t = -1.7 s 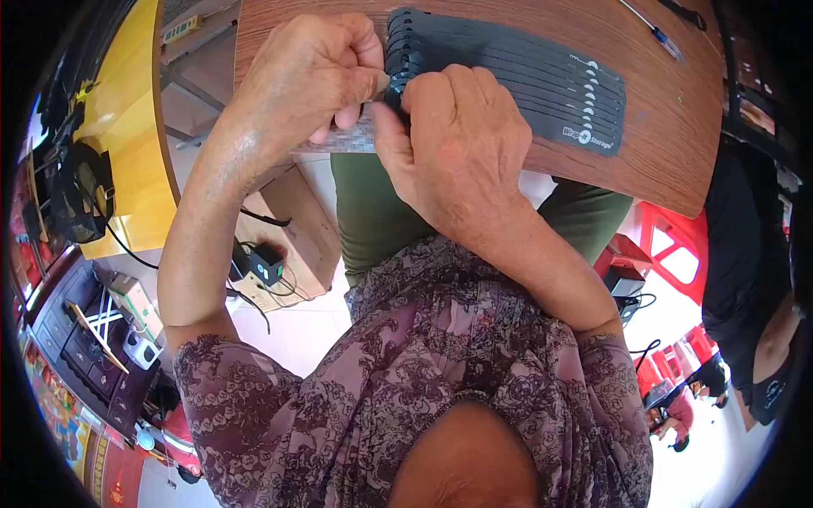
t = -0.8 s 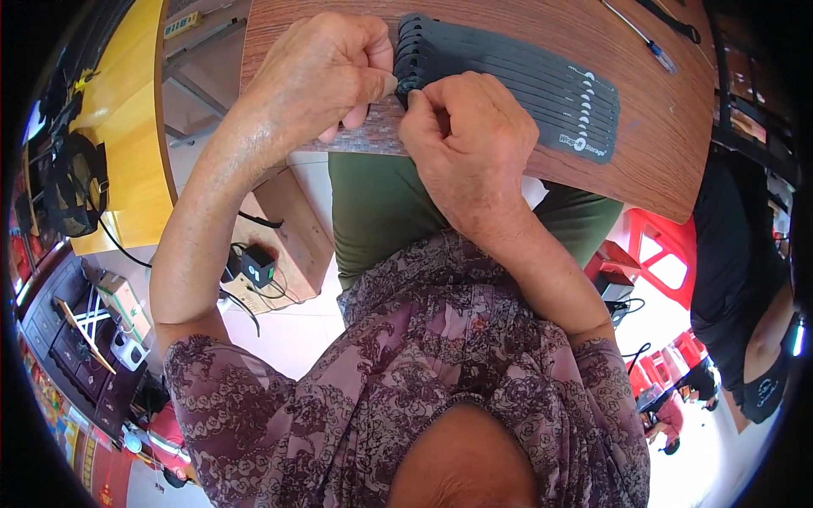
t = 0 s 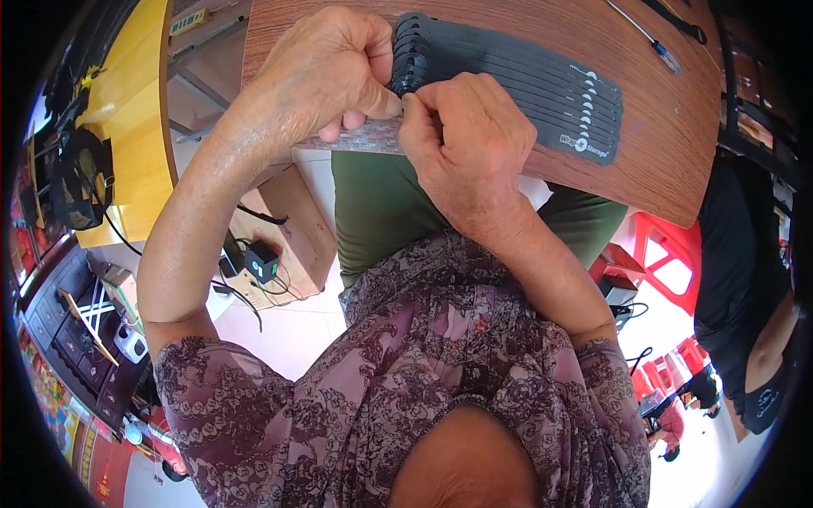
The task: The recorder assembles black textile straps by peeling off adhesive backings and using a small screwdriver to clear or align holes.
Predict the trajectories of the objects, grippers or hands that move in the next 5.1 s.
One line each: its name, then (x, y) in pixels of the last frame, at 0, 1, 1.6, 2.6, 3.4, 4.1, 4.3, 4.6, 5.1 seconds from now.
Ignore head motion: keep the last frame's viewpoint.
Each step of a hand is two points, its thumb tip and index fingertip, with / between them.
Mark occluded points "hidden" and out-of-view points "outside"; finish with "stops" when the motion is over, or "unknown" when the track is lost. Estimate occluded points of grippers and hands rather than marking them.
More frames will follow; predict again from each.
gray and black sheet of joined straps: (518, 79) (517, 80) (516, 76) (518, 78) (517, 81) (518, 89) (515, 74) (461, 70) (458, 60)
left hand: (389, 101)/(374, 84) (381, 102)/(371, 84) (382, 98)/(369, 83) (387, 96)/(360, 89) (388, 81)/(362, 90) (393, 73)/(373, 95) (406, 103)/(382, 116) (397, 112)/(378, 113) (390, 109)/(373, 113)
right hand: (414, 110)/(434, 117) (404, 117)/(418, 108) (420, 120)/(437, 120) (433, 117)/(443, 118) (432, 119)/(447, 123) (398, 145)/(410, 137) (445, 135)/(464, 127) (475, 90)/(498, 73) (466, 74)/(493, 66)

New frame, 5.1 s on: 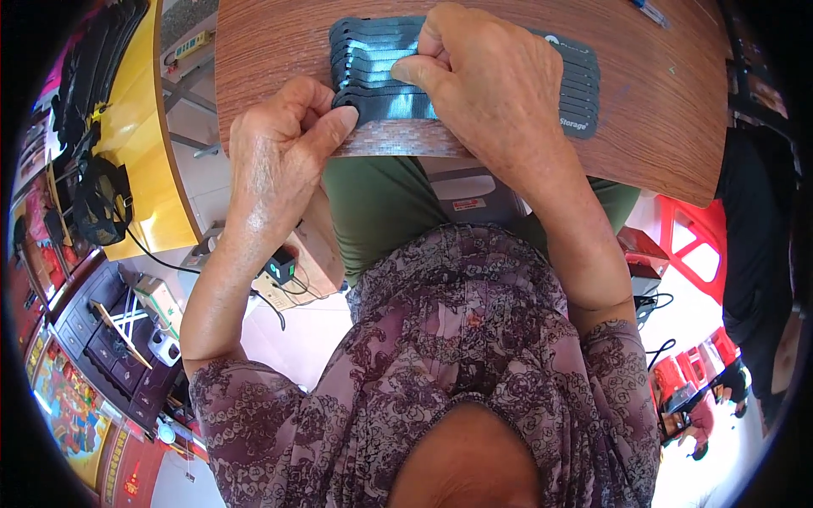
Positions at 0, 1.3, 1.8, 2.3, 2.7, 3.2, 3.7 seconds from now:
gray and black sheet of joined straps: (404, 53) (396, 52) (400, 61) (470, 68) (471, 61) (469, 61) (456, 56)
left hand: (347, 114)/(333, 120) (341, 105)/(322, 133) (359, 97)/(324, 125) (327, 33)/(302, 64) (352, 38)/(322, 57) (356, 42)/(335, 48) (333, 18)/(327, 41)
right hand: (414, 66)/(443, 52) (398, 77)/(438, 51) (385, 86)/(432, 52) (604, 83)/(609, 85) (574, 88)/(591, 93) (574, 86)/(593, 94) (431, 117)/(485, 95)

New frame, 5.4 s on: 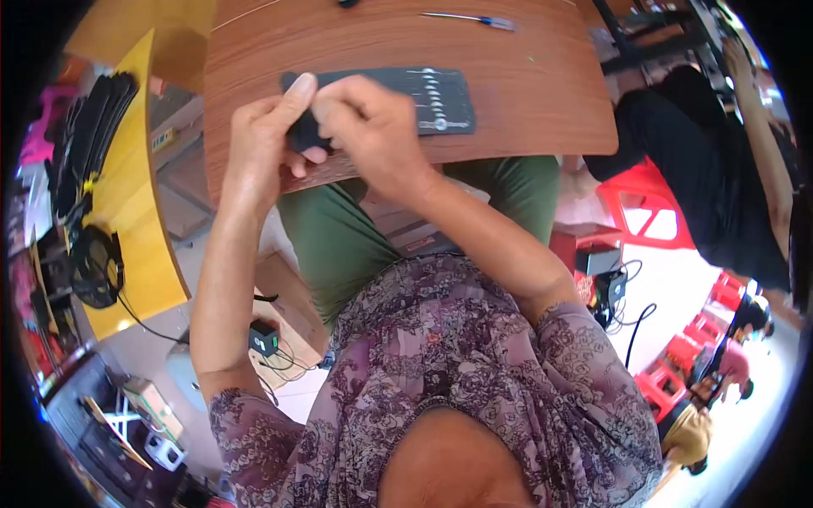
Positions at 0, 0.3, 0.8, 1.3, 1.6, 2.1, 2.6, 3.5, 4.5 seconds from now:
gray and black sheet of joined straps: (406, 89) (384, 81) (434, 39) (486, 38) (502, 38) (496, 50) (619, 56) hidden hidden
left hand: (313, 82)/(318, 117) (322, 33)/(336, 68) (407, 107)/(410, 90) (429, 90)/(432, 64) (433, 89)/(439, 63) (461, 111)/(444, 90) (448, 100)/(432, 81) (438, 100)/(438, 73) (293, 34)/(296, 32)
right hand: (327, 109)/(330, 98) (389, 118)/(409, 69) (473, 61)/(465, 50) (508, 49)/(507, 44) (524, 54)/(519, 54) (531, 53)/(520, 63) (642, 58)/(637, 53) (703, 100)/(697, 92) (562, 34)/(554, 33)

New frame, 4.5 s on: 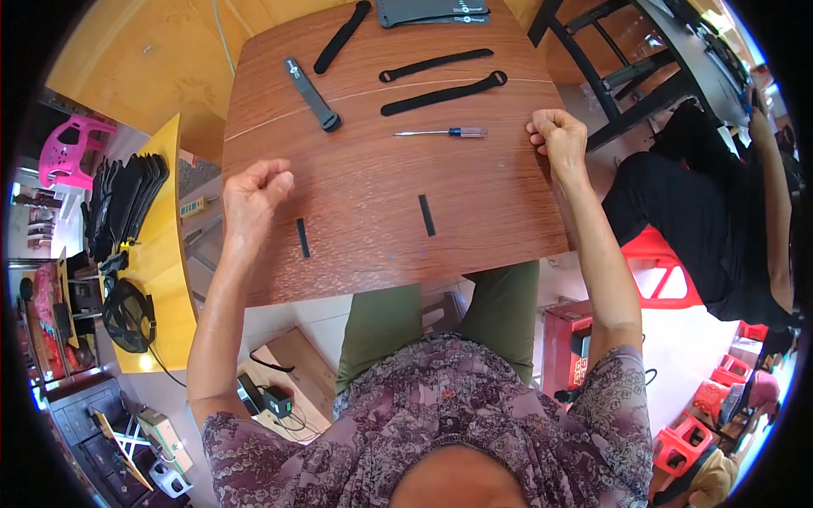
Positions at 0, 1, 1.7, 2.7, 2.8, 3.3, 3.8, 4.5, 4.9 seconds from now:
narrow stack of black and gray straps: (311, 94) (303, 95) (469, 291) (521, 305) (523, 300) (535, 320) (516, 302) (455, 300) (478, 272)
left hand: (284, 165)/(288, 159) (310, 81)/(296, 88) (494, 326)/(489, 280) (535, 330)/(537, 296) (536, 328)/(540, 293) (550, 339)/(548, 308) (532, 330)/(534, 288) (419, 199)/(453, 208) (478, 249)/(488, 247)
right hand: (539, 119)/(531, 118) (525, 176)/(522, 171) (486, 282)/(482, 237) (583, 289)/(584, 258) (580, 291)/(581, 260) (563, 318)/(578, 292) (571, 321)/(562, 299) (528, 339)/(540, 290) (480, 357)/(490, 311)

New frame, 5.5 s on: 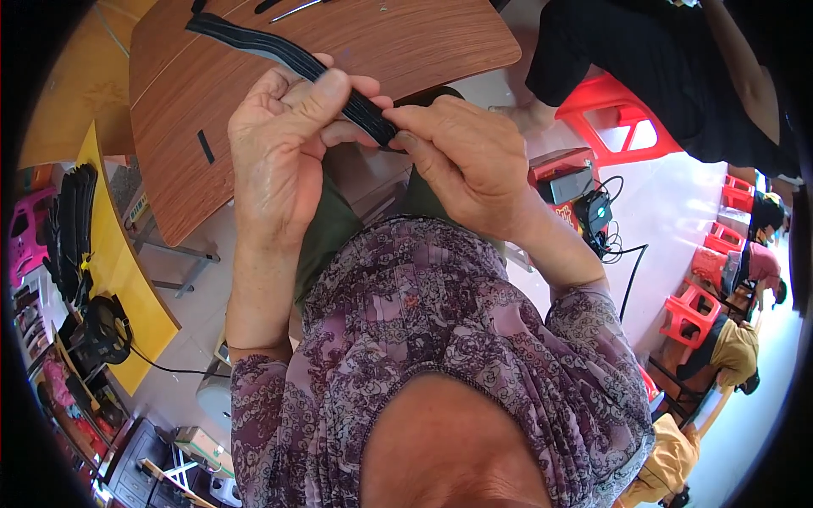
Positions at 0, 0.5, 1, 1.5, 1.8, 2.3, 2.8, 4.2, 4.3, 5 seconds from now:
narrow stack of black and gray straps: (302, 63) (320, 73) (318, 43) (313, 41) (312, 46) (307, 36) (323, 31) (335, 27) (336, 28) (372, 1)
left hand: (333, 70)/(335, 65) (368, 101)/(345, 68) (406, 116)/(357, 44) (388, 151)/(354, 51) (381, 147)/(355, 62) (371, 132)/(354, 66) (398, 127)/(373, 64) (420, 136)/(392, 69) (422, 135)/(393, 68) (446, 116)/(424, 44)
right hand: (408, 136)/(394, 111) (412, 137)/(398, 126) (421, 130)/(420, 120) (395, 145)/(408, 141) (394, 142)/(399, 136) (397, 151)/(386, 117) (397, 143)/(425, 139) (420, 150)/(420, 128) (422, 149)/(423, 126) (463, 106)/(472, 91)

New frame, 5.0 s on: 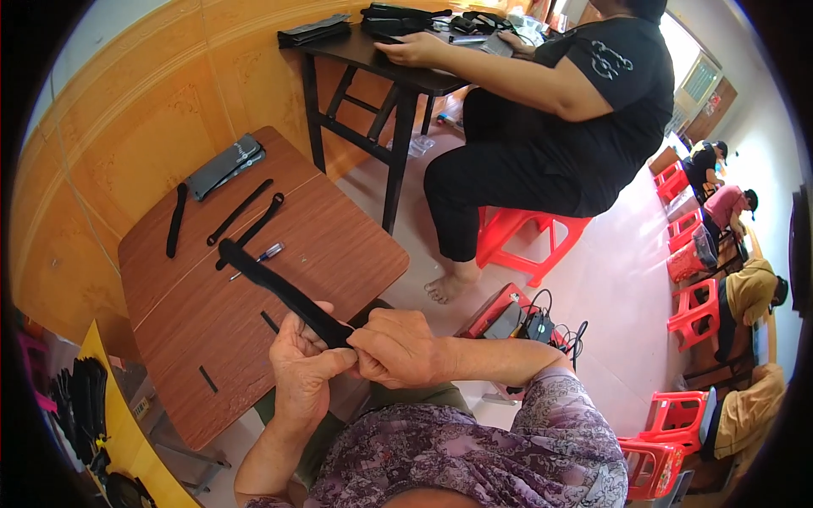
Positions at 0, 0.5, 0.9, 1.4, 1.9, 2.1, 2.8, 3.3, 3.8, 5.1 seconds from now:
narrow stack of black and gray straps: (287, 293) (337, 272) (381, 255) (372, 258) (364, 252) (358, 243) (344, 264) (350, 281) (304, 288) (330, 308)
left hand: (352, 352)/(326, 308) (392, 332)/(370, 297) (426, 311)/(408, 285) (421, 314)/(402, 286) (398, 331)/(394, 289) (382, 325)/(380, 287) (370, 327)/(374, 305) (369, 358)/(370, 332) (338, 349)/(336, 327) (311, 362)/(338, 321)
right hand: (360, 341)/(356, 336) (405, 340)/(396, 326) (429, 322)/(429, 310) (421, 315)/(423, 308) (404, 308)/(405, 310) (389, 314)/(388, 312) (383, 324)/(382, 308) (377, 349)/(380, 337) (342, 372)/(339, 337) (345, 359)/(344, 351)

